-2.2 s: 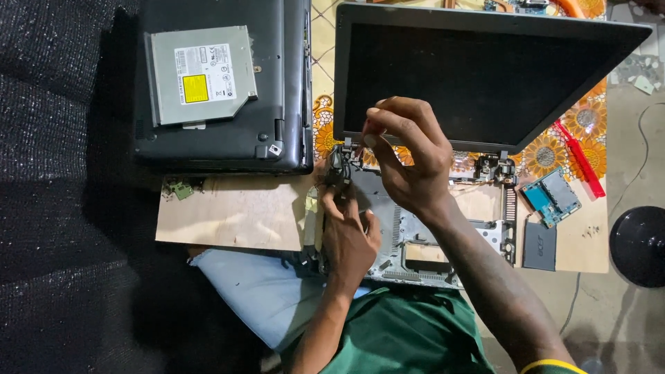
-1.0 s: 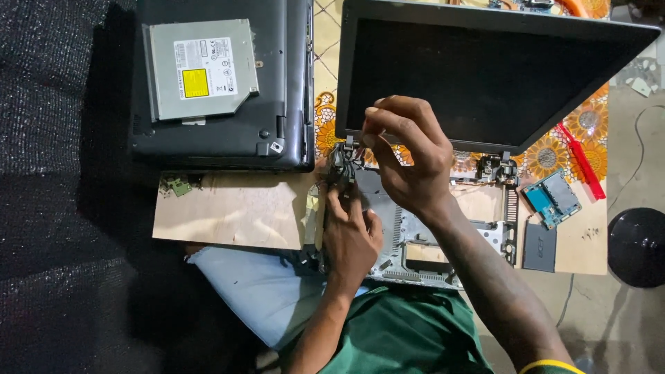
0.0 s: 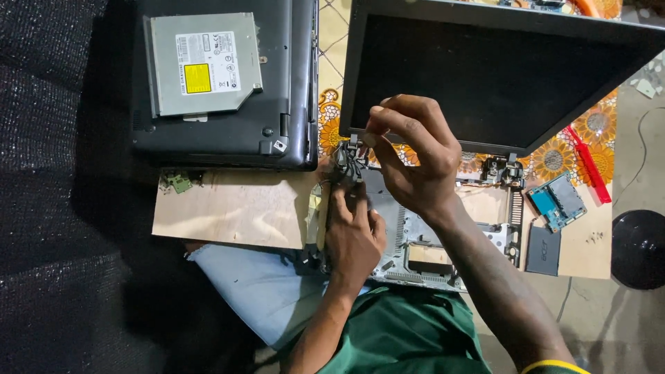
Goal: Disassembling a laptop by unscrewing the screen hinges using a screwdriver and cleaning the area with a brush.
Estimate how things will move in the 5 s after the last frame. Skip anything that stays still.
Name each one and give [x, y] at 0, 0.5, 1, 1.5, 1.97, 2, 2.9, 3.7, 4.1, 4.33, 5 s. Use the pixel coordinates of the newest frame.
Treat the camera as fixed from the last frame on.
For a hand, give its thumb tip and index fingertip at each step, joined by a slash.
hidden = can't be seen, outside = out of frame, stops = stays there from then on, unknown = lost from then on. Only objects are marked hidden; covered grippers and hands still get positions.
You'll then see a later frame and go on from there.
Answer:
right hand: [371, 129]/[369, 110] [374, 132]/[372, 114] [373, 132]/[370, 113] [371, 130]/[368, 113] [355, 117]/[371, 92] [355, 116]/[372, 93] [361, 125]/[374, 106] [361, 133]/[351, 115] [365, 124]/[363, 94] [359, 127]/[370, 99] [367, 121]/[355, 97]

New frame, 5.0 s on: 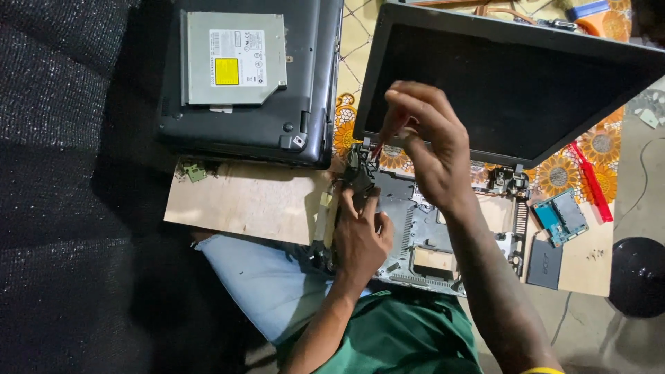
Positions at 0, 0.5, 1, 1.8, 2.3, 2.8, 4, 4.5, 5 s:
red-handled screwdriver: [391, 126] [399, 127] [407, 131] [413, 140] [412, 136] [407, 137] [409, 135] [408, 127] [371, 162]
left hand: [381, 214]/[379, 192] [382, 214]/[380, 191] [382, 215]/[379, 194] [381, 212]/[379, 198] [381, 212]/[378, 225] [379, 215]/[377, 196] [382, 213]/[378, 225] [381, 215]/[379, 204] [381, 218]/[379, 196]
right hand: [389, 123]/[380, 100] [390, 130]/[406, 106] [395, 132]/[400, 118] [394, 147]/[394, 136] [390, 142]/[391, 131] [383, 145]/[386, 132] [387, 141]/[390, 134] [396, 146]/[393, 138] [376, 175]/[379, 170]

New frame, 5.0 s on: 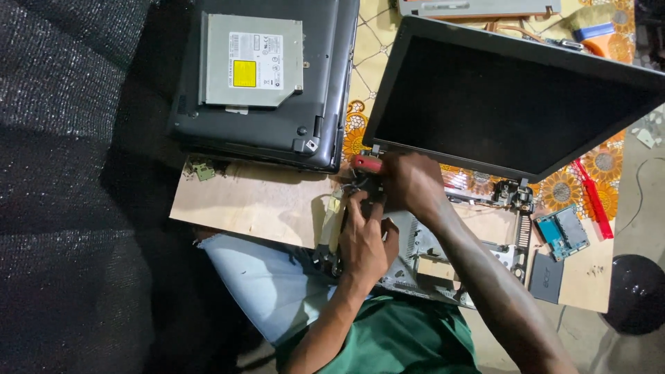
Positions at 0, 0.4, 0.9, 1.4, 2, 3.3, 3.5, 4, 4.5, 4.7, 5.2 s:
red-handled screwdriver: [378, 167] [374, 165] [373, 164] [375, 162] [374, 165] [414, 183] [440, 171] [419, 144] [412, 141] stops
left hand: [387, 223]/[386, 201] [386, 222]/[384, 201] [387, 222]/[384, 207] [386, 222]/[382, 208] [388, 221]/[383, 208] [386, 223]/[382, 199] [385, 220]/[381, 195] [390, 221]/[384, 200] [390, 223]/[382, 203] [388, 225]/[381, 209] [389, 223]/[381, 233]
right hand: [383, 180]/[386, 175] [386, 186]/[387, 169] [385, 181]/[386, 162] [381, 182]/[386, 163] [383, 183]/[386, 165] [405, 198]/[403, 190] [430, 178]/[421, 154] [402, 154]/[415, 122] [400, 149]/[413, 120] stops

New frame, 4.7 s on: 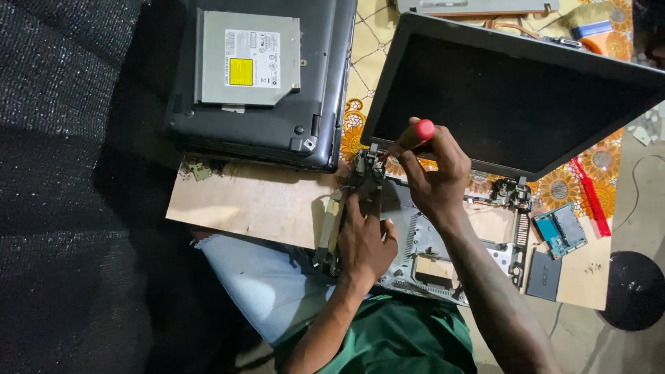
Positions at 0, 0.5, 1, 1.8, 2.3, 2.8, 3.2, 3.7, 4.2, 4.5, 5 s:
red-handled screwdriver: [408, 139] [407, 136] [408, 133] [405, 133] [403, 131] [399, 120] [396, 123] [398, 128] [399, 130] [403, 129] [418, 141]
left hand: [386, 224]/[379, 208] [387, 222]/[379, 232] [388, 223]/[379, 220] [388, 222]/[382, 231] [386, 223]/[379, 209] [387, 225]/[379, 201] [388, 224]/[382, 198] stops
right hand: [397, 148]/[410, 119] [397, 143]/[408, 117] [397, 142]/[408, 119] [393, 142]/[404, 119] [393, 139]/[416, 100] [387, 120]/[403, 89] [390, 126]/[392, 104] [401, 126]/[384, 118] [403, 131]/[393, 115] [398, 140]/[397, 129] [400, 146]/[414, 144]

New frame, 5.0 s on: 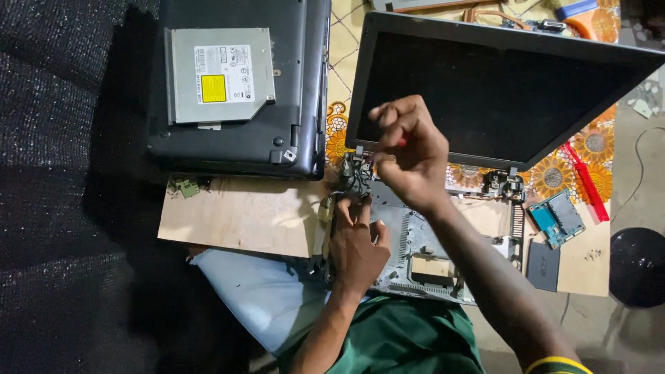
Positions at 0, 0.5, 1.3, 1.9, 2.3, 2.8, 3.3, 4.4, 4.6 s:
red-handled screwdriver: [391, 142] [382, 139] [380, 149] [384, 146] [387, 146] [388, 145] [387, 143] [436, 180] [434, 179]
left hand: [378, 223]/[371, 198] [377, 225]/[372, 204] [378, 224]/[369, 200] [376, 224]/[370, 198] [376, 223]/[369, 200] [377, 224]/[369, 201] [378, 223]/[370, 200] [375, 223]/[370, 214] [375, 225]/[370, 212]
right hand: [374, 148]/[387, 146] [378, 141]/[386, 116] [365, 146]/[369, 137] [382, 139]/[385, 117] [385, 138]/[390, 119] [382, 138]/[386, 120] [384, 137]/[389, 117] [366, 181]/[369, 175] [369, 174]/[372, 170]

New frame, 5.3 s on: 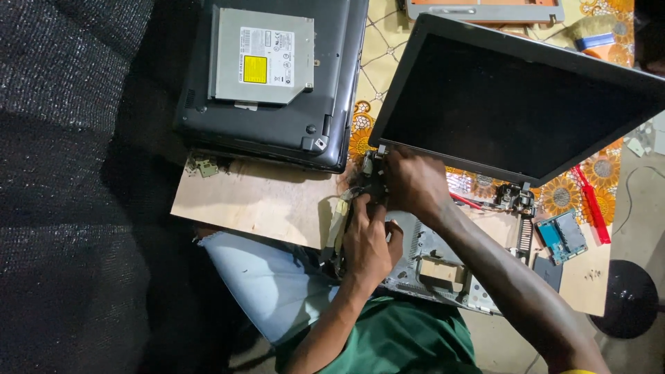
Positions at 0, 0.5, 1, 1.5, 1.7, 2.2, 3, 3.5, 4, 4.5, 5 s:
red-handled screwdriver: [452, 196] [462, 203] [469, 207] [474, 212] [476, 210] [458, 159] [420, 150] [419, 151] [420, 150] [416, 151] [415, 155]
left hand: [390, 221]/[386, 211] [390, 222]/[386, 209] [392, 223]/[388, 205] [393, 222]/[388, 202] [391, 223]/[388, 202] [393, 221]/[390, 194] stops
right hand: [391, 179]/[392, 166] [391, 182]/[388, 171] [395, 178]/[392, 172] [398, 178]/[395, 169] [402, 179]/[399, 171] [448, 172]/[458, 141] [416, 149]/[420, 125] [415, 150]/[419, 126] [414, 149]/[418, 125] [409, 149]/[412, 127] [405, 157]/[410, 133]

